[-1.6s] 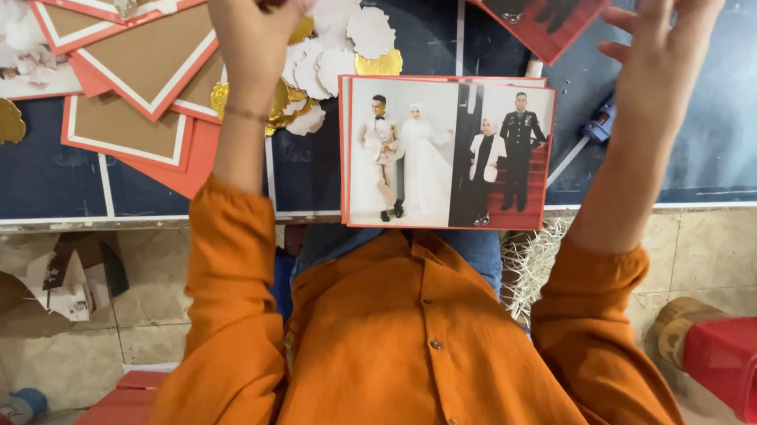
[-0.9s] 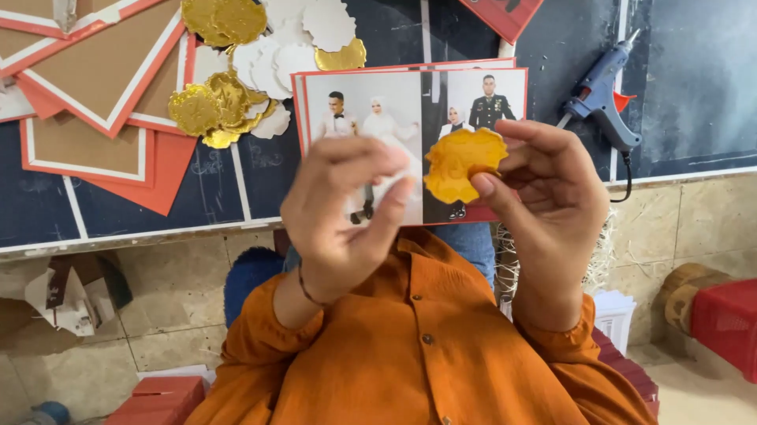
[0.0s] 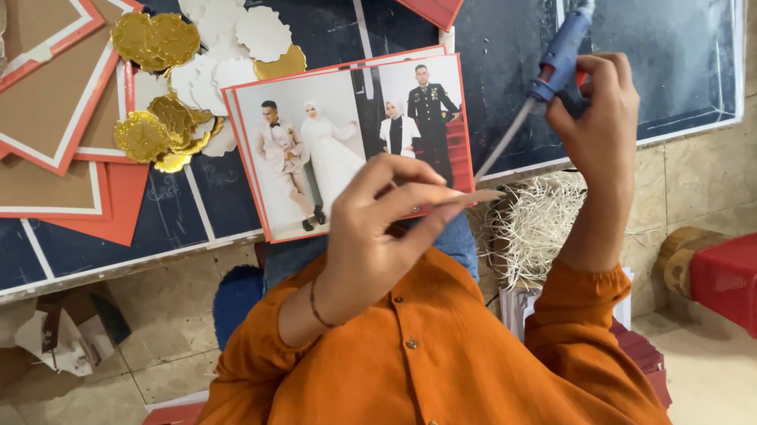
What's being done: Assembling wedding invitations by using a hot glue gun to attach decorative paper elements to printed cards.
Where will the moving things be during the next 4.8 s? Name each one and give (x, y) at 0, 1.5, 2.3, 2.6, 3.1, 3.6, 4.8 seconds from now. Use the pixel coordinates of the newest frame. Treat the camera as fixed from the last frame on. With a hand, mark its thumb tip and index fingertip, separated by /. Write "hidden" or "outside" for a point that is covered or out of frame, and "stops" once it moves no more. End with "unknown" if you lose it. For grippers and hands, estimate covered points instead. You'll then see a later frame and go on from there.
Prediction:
blue hot glue gun: (563, 57) (494, 211) (511, 218) (497, 206) (495, 210) (578, 53) (506, 63)
gold foil seal: (471, 197) (372, 155) (354, 153) (363, 159) (351, 149) (337, 130) (383, 139)
left hand: (456, 203)/(460, 191) (359, 172)/(356, 185) (340, 170)/(340, 180) (348, 173)/(346, 179) (335, 166)/(335, 171) (317, 148)/(329, 167) (332, 150)/(310, 139)
right hand: (554, 100)/(570, 70) (473, 239)/(498, 205) (491, 244)/(501, 208) (477, 236)/(504, 201) (471, 234)/(504, 207) (566, 91)/(588, 83) (401, 147)/(408, 148)

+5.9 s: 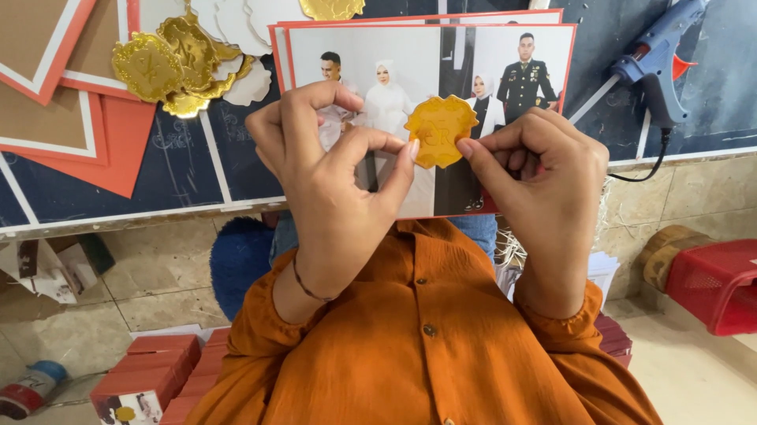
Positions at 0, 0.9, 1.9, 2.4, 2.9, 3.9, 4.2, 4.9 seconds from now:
blue hot glue gun: (658, 52) (658, 52) (658, 52) (658, 52) (658, 52) (658, 52) (649, 38) (648, 173)
gold foil seal: (440, 131) (438, 130) (468, 127) (479, 125) hidden hidden hidden hidden
gold foil seal: hidden hidden hidden hidden hidden (537, 165) (482, 144) (476, 154)
wedding photo invitation card: (427, 123) (427, 123) (427, 123) (475, 122) outside hidden hidden hidden
left hand: (408, 129)/(396, 151) (410, 135)/(388, 159) (573, 134)/outside unknown
right hand: (463, 137)/(482, 160) (462, 140)/(484, 163) (599, 107)/(606, 76) (582, 115)/(583, 124) outside (633, 170)/(558, 152) (635, 83)/(671, 52) (619, 224)/(589, 176)

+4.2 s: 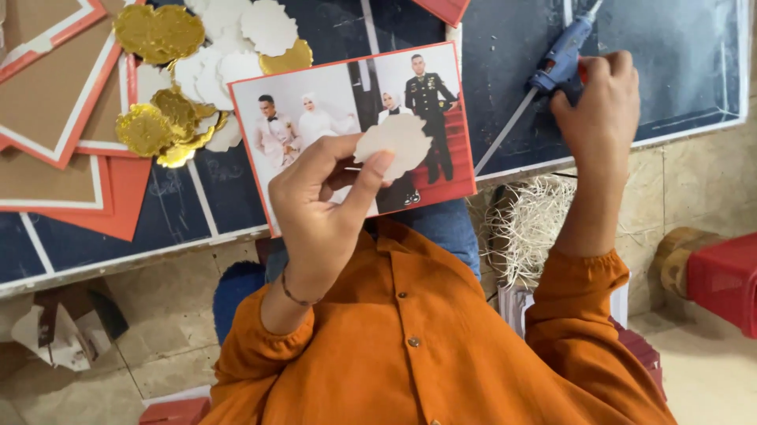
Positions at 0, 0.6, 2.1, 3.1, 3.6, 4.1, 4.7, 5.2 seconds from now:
blue hot glue gun: (564, 57) (544, 152) (500, 212) (534, 154) (547, 64) stops
gold foil seal: (394, 145) (389, 153) (357, 155) (341, 144) (351, 137) (364, 126) (369, 143) (365, 147)
left hand: (384, 156)/(373, 152) (379, 163)/(369, 170) (347, 168)/(337, 185) (328, 157)/(324, 168) (338, 153)/(312, 134) (338, 155)/(307, 148) (335, 147)/(327, 162) (335, 150)/(327, 163)
right hand: (562, 94)/(585, 65) (529, 199)/(507, 166) (471, 234)/(497, 209) (511, 162)/(546, 163) (569, 90)/(584, 33) (385, 135)/(394, 139) (391, 142)/(406, 149) (383, 143)/(402, 154)

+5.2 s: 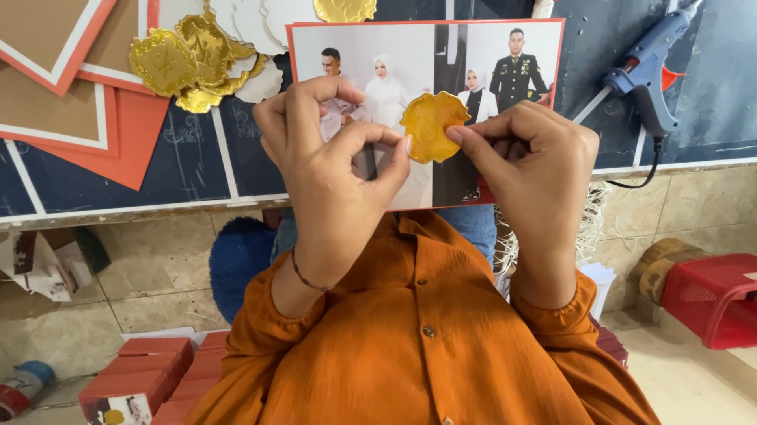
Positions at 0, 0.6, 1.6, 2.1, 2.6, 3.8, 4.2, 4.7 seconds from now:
blue hot glue gun: (646, 64) (646, 64) (646, 64) (646, 64) (646, 64) (646, 64) (646, 64) (652, 49)
gold foil seal: (434, 128) (434, 125) (433, 126) (433, 127) (483, 106) hidden hidden hidden
gold foil seal: hidden hidden hidden hidden outside (483, 111) (460, 151) (430, 145)
gold foil seal: hidden hidden hidden hidden hidden (388, 187) (410, 218) (374, 202)
gold foil seal: hidden hidden hidden hidden outside (261, 2) stops
wedding photo invitation card: (425, 116) (425, 116) (425, 116) (427, 115) (477, 102) hidden hidden hidden
left hand: (402, 125)/(393, 141) (403, 123)/(393, 140) (504, 51)/outside (503, 45)/outside outside (395, 116)/(421, 125) (451, 169)/(438, 166) (419, 149)/(391, 164)
right hand: (450, 124)/(471, 141) (448, 123)/(472, 147) (526, 110)/(527, 105) (516, 121)/(550, 107) (588, 89)/(585, 96) (507, 112)/(522, 118) (515, 169)/(514, 156) (637, 91)/(665, 65)

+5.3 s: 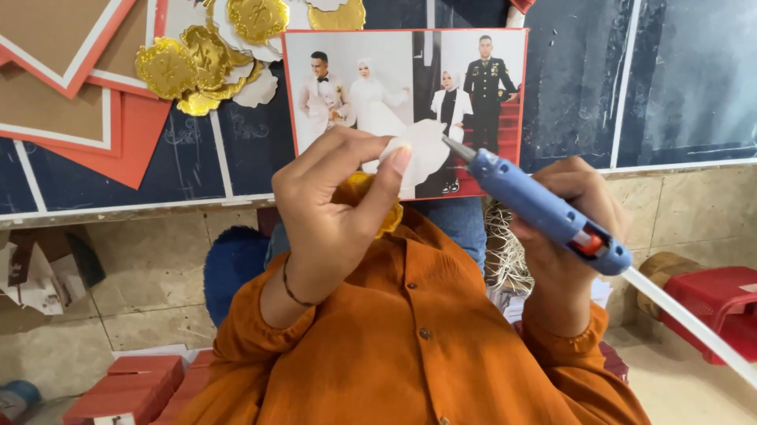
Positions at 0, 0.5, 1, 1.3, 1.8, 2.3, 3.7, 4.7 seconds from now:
blue hot glue gun: (542, 207) (520, 207) (516, 216) (534, 221) (530, 203) (517, 205) (612, 59) (612, 59)
gold foil seal: (414, 151) (402, 151) (393, 140) (392, 142) (403, 154) (391, 138) (446, 111) (418, 123)
gold foil seal: (369, 201) (367, 204) (346, 199) (343, 200) (354, 207) (343, 197) (350, 169) (352, 158)
left hand: (401, 151)/(400, 153) (400, 157)/(398, 155) (377, 145)/(374, 150) (375, 144)/(371, 149) (387, 156)/(383, 154) (372, 142)/(367, 148) (391, 126)/(383, 113) (383, 128)/(373, 135)
right hand: (515, 219)/(538, 197) (491, 217)/(524, 199) (485, 227)/(524, 208) (501, 228)/(530, 213) (497, 216)/(531, 201) (492, 206)/(527, 198) (467, 127)/(471, 134) (441, 124)/(451, 142)

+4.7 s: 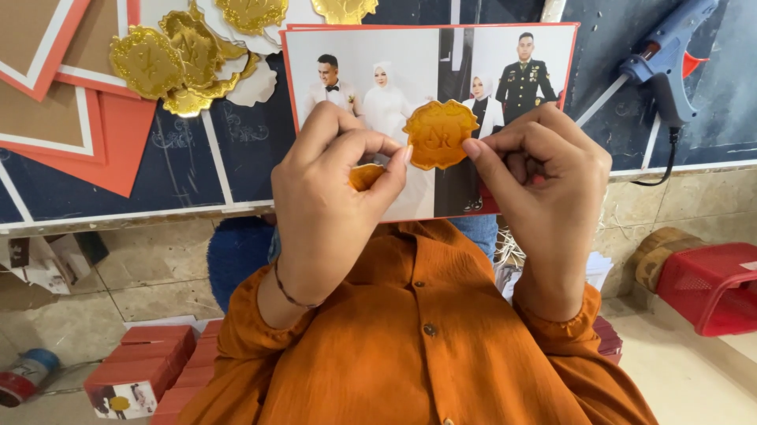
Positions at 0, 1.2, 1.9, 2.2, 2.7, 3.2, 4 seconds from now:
gold foil seal: (440, 133) (437, 133) (441, 138) (439, 134) (437, 130) (441, 110) (451, 123)
gold foil seal: (367, 177) (372, 176) (294, 191) (244, 200) (291, 216) (269, 213) (229, 208)
wedding photo invitation card: (428, 124) (428, 124) (428, 124) (428, 124) (428, 121) (441, 112) (444, 120)
left hand: (401, 142)/(390, 152) (402, 141)/(391, 153) (365, 125)/(365, 90) (236, 131)/(228, 100) (294, 156)/(309, 143) (539, 326)/(539, 192) (107, 154)/(238, 156)
right hand: (467, 134)/(478, 156) (463, 135)/(480, 165) (546, 138)/(602, 54) (348, 170)/outside (520, 117)/(569, 101) (554, 104)/(566, 104) (500, 84)/(614, 11)

